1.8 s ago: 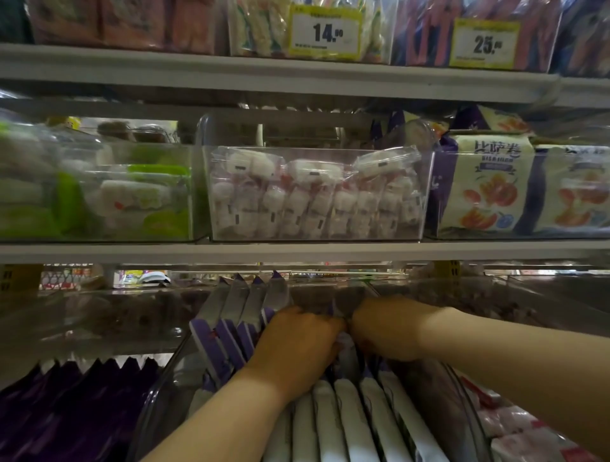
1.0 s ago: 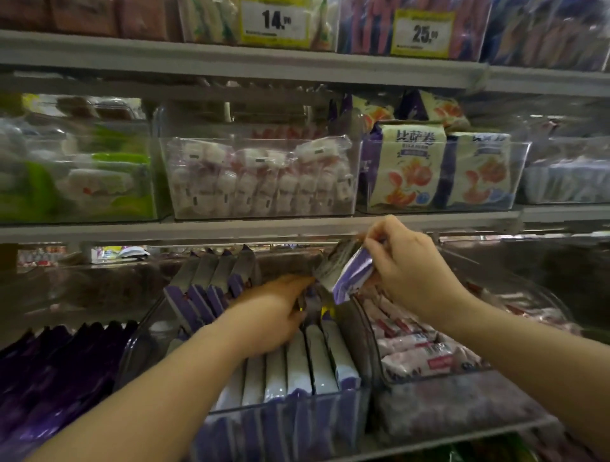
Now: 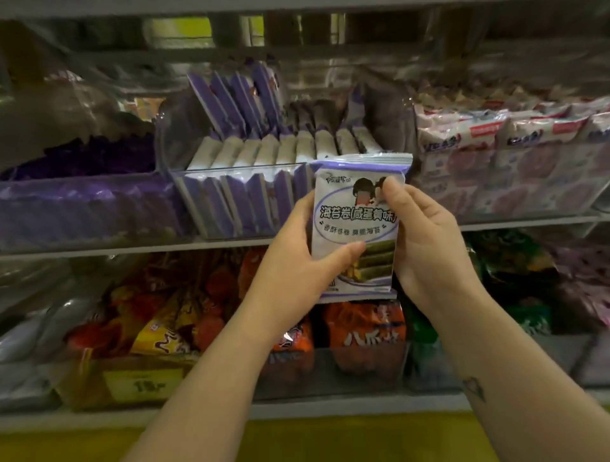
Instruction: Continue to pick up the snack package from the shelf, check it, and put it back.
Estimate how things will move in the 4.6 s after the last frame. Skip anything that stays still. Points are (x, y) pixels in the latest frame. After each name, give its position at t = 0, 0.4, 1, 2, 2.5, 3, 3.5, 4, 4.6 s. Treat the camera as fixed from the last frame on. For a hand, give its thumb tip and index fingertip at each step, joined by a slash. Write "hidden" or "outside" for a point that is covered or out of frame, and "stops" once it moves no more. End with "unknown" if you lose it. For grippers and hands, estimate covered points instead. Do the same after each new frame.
white and purple seaweed roll snack packet: (356, 229) (354, 254) (348, 277) (354, 236) (360, 189) (340, 202) (325, 213) (302, 194) (305, 171)
left hand: (363, 241)/(344, 191) (331, 201)/(353, 201) (306, 208)/(339, 213) (316, 232)/(325, 202) (346, 222)/(317, 162) (354, 214)/(364, 183) (329, 222)/(310, 174) (300, 197)/(253, 142) (328, 206)/(235, 138)
right hand: (384, 188)/(363, 192) (382, 213)/(366, 197) (391, 211)/(354, 214) (386, 222)/(342, 245) (392, 200)/(345, 197) (333, 267)/(358, 175) (351, 254)/(352, 204) (356, 256)/(361, 200) (377, 219)/(370, 218)

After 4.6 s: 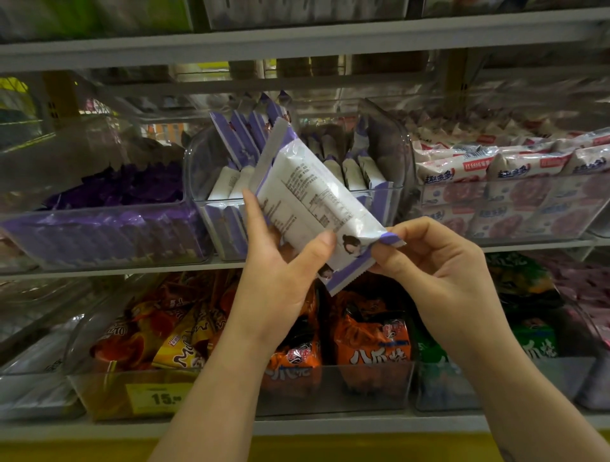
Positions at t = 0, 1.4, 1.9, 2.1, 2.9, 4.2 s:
white and purple seaweed roll snack packet: (315, 205) (309, 175) (338, 100) (338, 116) (337, 125) (332, 132)
left hand: (334, 235)/(253, 173) (336, 217)/(269, 133) (349, 110)/(336, 48) (342, 113)/(340, 74) (338, 125)/(349, 110) (335, 131)/(351, 109)
right hand: (376, 249)/(371, 246) (375, 218)/(390, 202) (337, 140)/(345, 81) (347, 131)/(345, 106) (352, 141)/(343, 124) (349, 136)/(345, 91)

